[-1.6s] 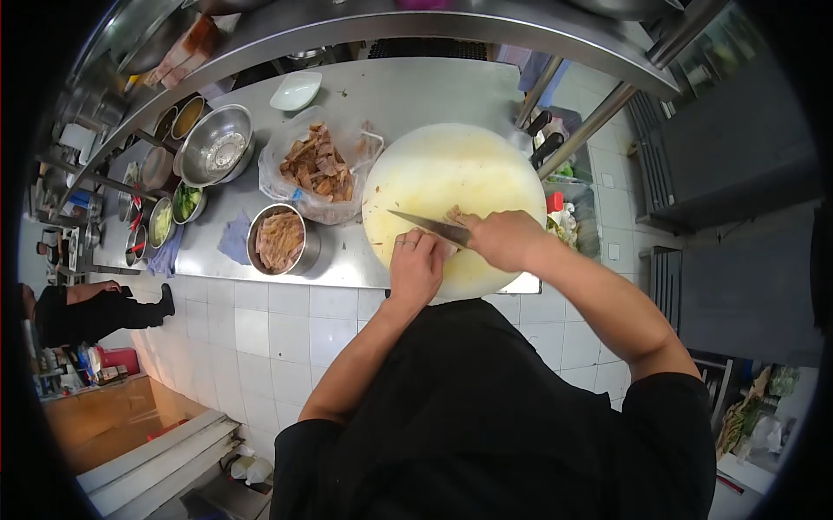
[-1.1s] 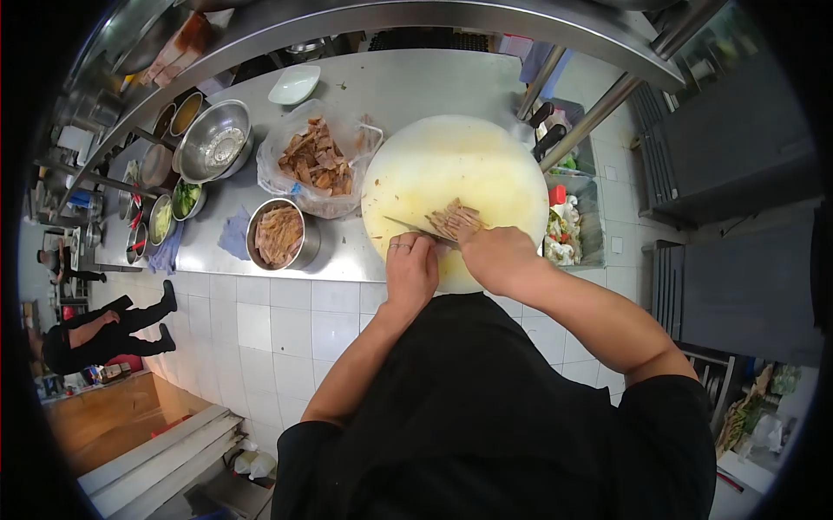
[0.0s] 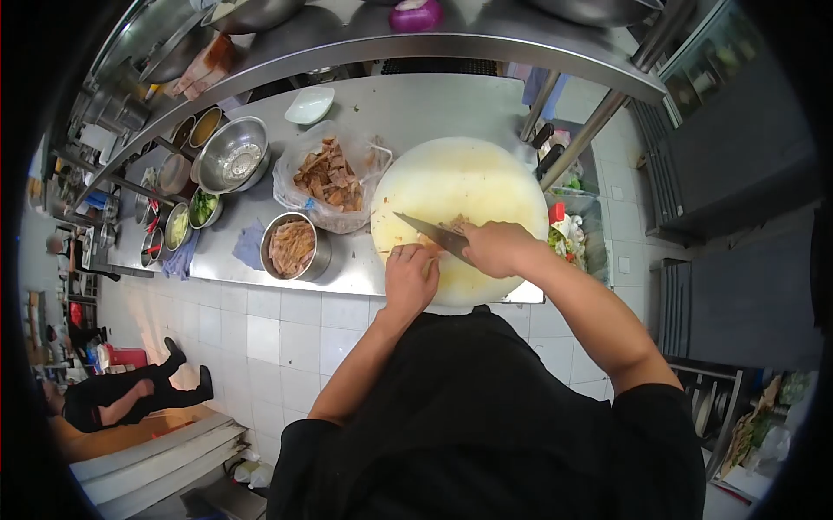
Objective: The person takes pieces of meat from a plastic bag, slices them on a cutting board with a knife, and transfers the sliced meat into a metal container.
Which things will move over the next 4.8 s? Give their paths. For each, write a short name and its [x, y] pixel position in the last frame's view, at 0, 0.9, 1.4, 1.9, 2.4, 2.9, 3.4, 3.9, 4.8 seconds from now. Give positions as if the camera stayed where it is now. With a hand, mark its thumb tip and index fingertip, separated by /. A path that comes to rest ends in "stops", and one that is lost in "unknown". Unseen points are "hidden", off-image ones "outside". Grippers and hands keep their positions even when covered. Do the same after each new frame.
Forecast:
chef's knife with black handle: [449, 240] [441, 245] [534, 245] [427, 241] [369, 253] [508, 223] [500, 221] stops
pinkish-brown meat strips: [445, 235] [450, 235] [459, 236] [406, 228] [286, 245] stops
left hand: [433, 263]/[432, 254] [430, 270]/[391, 235] [475, 268]/[430, 211] [415, 227]/[405, 206] [306, 230]/[291, 218] [462, 262]/[468, 252] [335, 177]/[331, 164] [342, 152]/[345, 150] [326, 165]/[324, 160]
right hand: [473, 252]/[479, 243] [465, 253]/[470, 241] [541, 257]/[539, 263] [422, 253]/[419, 254] [388, 269]/[386, 269] [509, 249]/[509, 242] stops

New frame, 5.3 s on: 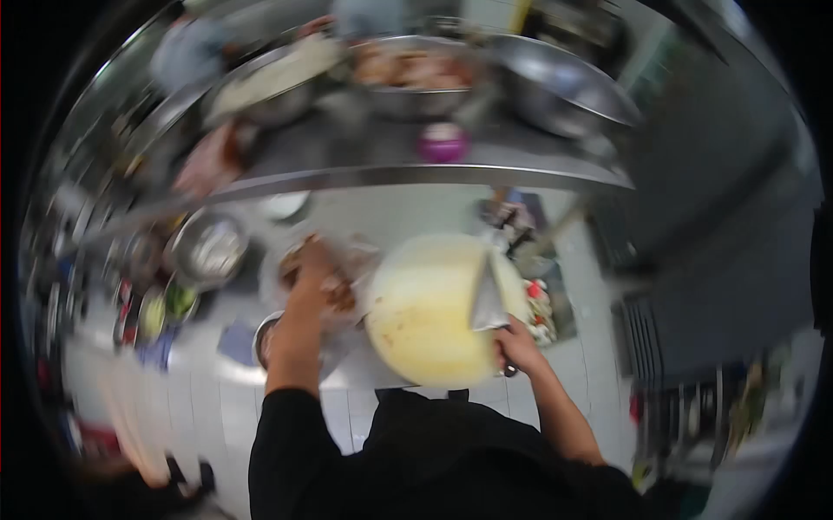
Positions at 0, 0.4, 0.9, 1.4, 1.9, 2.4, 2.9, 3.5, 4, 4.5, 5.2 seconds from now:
chef's knife with black handle: [491, 309] [496, 315] [497, 317] [488, 314] [489, 312] [495, 311] [470, 299] [466, 293] [464, 304] [462, 303] [460, 297]
handful of browned meat pieces: hidden hidden [385, 276] [436, 315] [432, 316] [463, 328] stops
left hand: [327, 253]/[321, 256] [329, 255]/[323, 248] [393, 294]/[394, 272] [441, 315]/[435, 294] [403, 290]/[395, 276] [457, 324]/[444, 315] [456, 323]/[455, 315] [452, 340]/[448, 327] [454, 326]/[447, 317] [452, 322]/[451, 319] [448, 315]/[449, 314]
right hand: [493, 334]/[489, 330] [497, 334]/[492, 329] [497, 337]/[492, 333] [490, 334]/[486, 327] [496, 337]/[495, 329] [513, 330]/[505, 309] [491, 310]/[493, 300] [490, 310]/[494, 298] [490, 309]/[487, 299] [491, 311]/[486, 301] [488, 305]/[483, 295]

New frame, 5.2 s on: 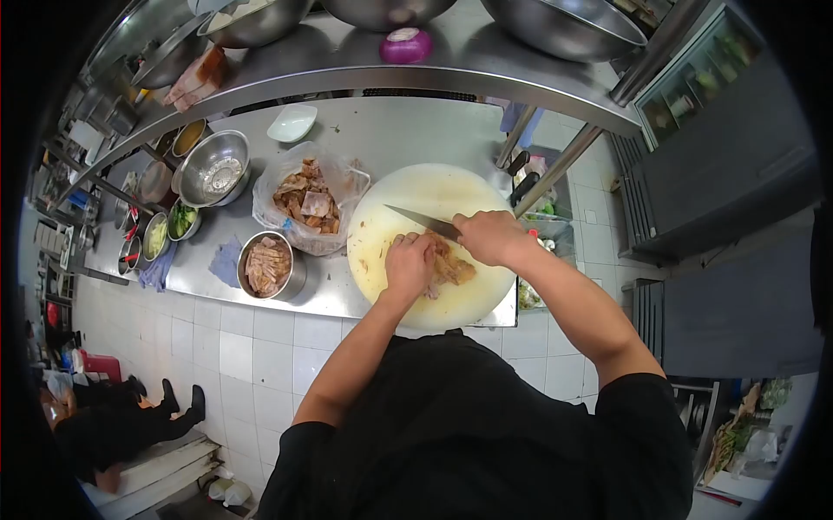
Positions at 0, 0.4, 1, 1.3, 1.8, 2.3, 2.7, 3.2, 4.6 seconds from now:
chef's knife with black handle: [442, 229] [444, 233] [441, 237] [437, 236] [444, 234] [461, 264] [459, 271] [457, 269] [409, 295]
handful of browned meat pieces: [448, 264] [449, 262] [450, 262] [449, 258] [448, 255] [445, 246] stops
left hand: [429, 248]/[430, 247] [429, 247]/[430, 246] [428, 250]/[429, 248] [433, 270]/[430, 260] [445, 283]/[442, 273] [446, 279]/[447, 274] [445, 280]/[446, 276] [443, 283]/[446, 281] [392, 302]/[391, 299]
right hand: [470, 241]/[468, 231] [476, 243]/[471, 233] [466, 247]/[465, 236] [460, 246]/[462, 235] [469, 242]/[468, 230] [488, 275]/[490, 267] [492, 277]/[491, 274] [489, 278]/[488, 277] [446, 305]/[443, 295]

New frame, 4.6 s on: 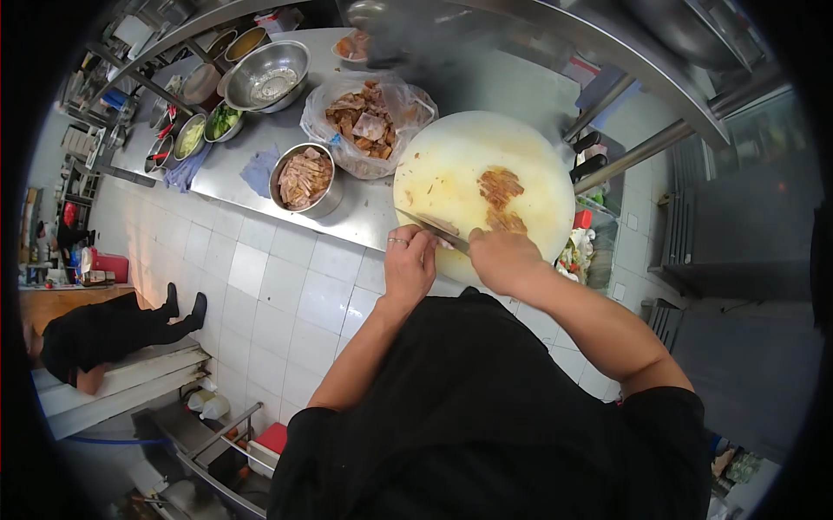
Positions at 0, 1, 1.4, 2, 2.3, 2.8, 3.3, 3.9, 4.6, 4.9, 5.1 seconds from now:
chef's knife with black handle: [452, 239] [563, 226] [500, 215] [336, 184] [405, 173] [517, 197] stops
handful of browned meat pieces: [501, 199] [505, 214] [491, 194] [295, 179] [295, 177] [293, 170] stops
small piece of meat: hidden hidden hidden hidden hidden hidden hidden hidden [365, 97] [448, 162] [468, 212]
left hand: [431, 243]/[431, 239] [512, 238]/[488, 164] [508, 199]/[499, 177] [308, 161]/[295, 151] [320, 160]/[300, 150] [436, 246]/[444, 235] [359, 111]/[353, 105] [347, 137]/[348, 128] [373, 110]/[370, 92] [439, 164]/[440, 151] [458, 214]/[464, 207]
right hand: [489, 260]/[487, 249] [571, 245]/[569, 250] [503, 230]/[498, 233] [351, 192]/[350, 195] [424, 189]/[420, 190] [525, 215]/[520, 215] [522, 215]/[520, 215] [521, 213]/[517, 214] [514, 221]/[516, 216] [512, 224]/[517, 217] [512, 230]/[515, 217]

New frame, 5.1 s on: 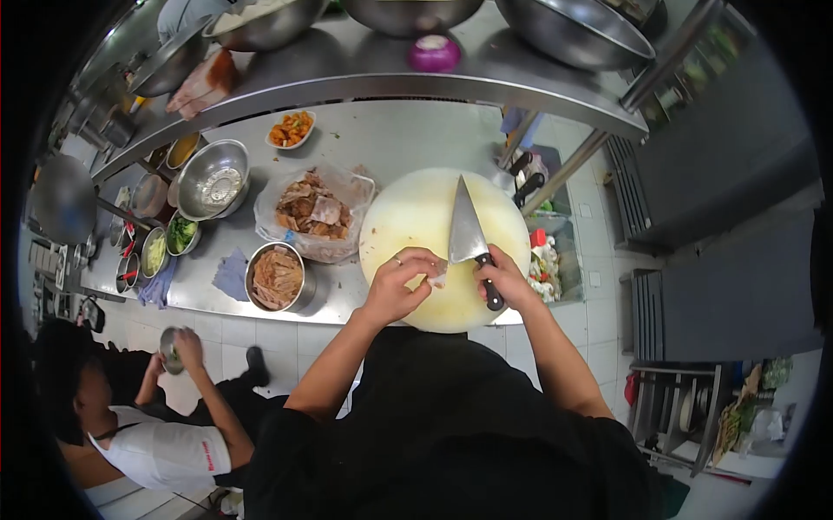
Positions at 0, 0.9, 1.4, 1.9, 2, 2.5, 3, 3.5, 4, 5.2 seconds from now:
chef's knife with black handle: [469, 242] [474, 276] [472, 277] [476, 276] [477, 276] [477, 274] [476, 273] [478, 273] [477, 271] [460, 262]
clear plastic bag of meat: [314, 211] [314, 211] [314, 211] [318, 207] [326, 203] [340, 195] [322, 200] stops
small piece of meat: [436, 274] [410, 253] hidden hidden hidden hidden hidden hidden hidden hidden
pinkish piece of meat: hidden hidden hidden hidden hidden hidden hidden hidden [386, 231] [449, 272]
left hand: [427, 279]/[431, 271] [420, 281]/[416, 272] [301, 210]/[279, 203] [275, 188]/[277, 193] [276, 173]/[281, 175] [296, 159]/[304, 168] [330, 203]/[317, 187] [319, 181]/[311, 178] [389, 230]/[389, 230] [437, 274]/[438, 268]
right hand: [478, 273]/[477, 260] [493, 296]/[494, 276] [489, 299]/[493, 278] [491, 301]/[497, 281] [491, 302]/[497, 282] [493, 299]/[498, 279] [492, 297]/[497, 278] [493, 300]/[499, 280] [494, 296]/[499, 278] [490, 279]/[490, 272]

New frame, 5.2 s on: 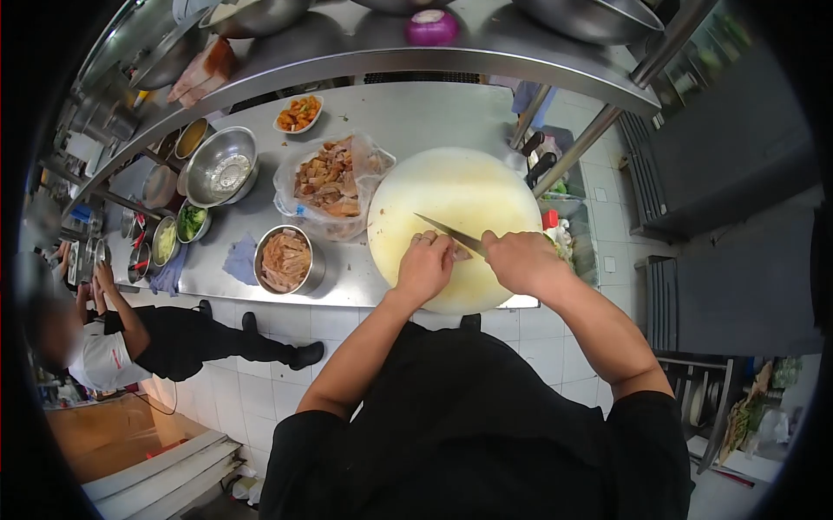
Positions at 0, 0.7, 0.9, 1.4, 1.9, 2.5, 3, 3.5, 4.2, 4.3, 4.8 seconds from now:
chef's knife with black handle: [469, 242] [457, 239] [460, 232] [443, 241] [450, 239] [447, 240] [446, 244] [473, 233] [394, 257] [350, 267] [423, 238]
pinkish piece of meat: [458, 252] [453, 248] [451, 248] [447, 247] [451, 256] [450, 257] [447, 256] [447, 245] [370, 245] [322, 260] [264, 269]
left hand: [446, 254]/[447, 249] [442, 252]/[442, 248] [441, 251]/[443, 247] [436, 253]/[439, 249] [442, 262]/[445, 258] [440, 264]/[443, 260] [439, 266]/[440, 262] [443, 270]/[432, 247] [378, 244]/[362, 220] [321, 248]/[306, 228] [292, 241]/[276, 227]
right hand: [499, 260]/[500, 252] [479, 254]/[482, 245] [484, 244]/[485, 235] [470, 254]/[472, 245] [469, 250]/[476, 243] [469, 251]/[473, 242] [466, 255]/[473, 246] [490, 245]/[493, 245] [396, 278]/[396, 274] [360, 285]/[361, 281] [433, 263]/[429, 257]

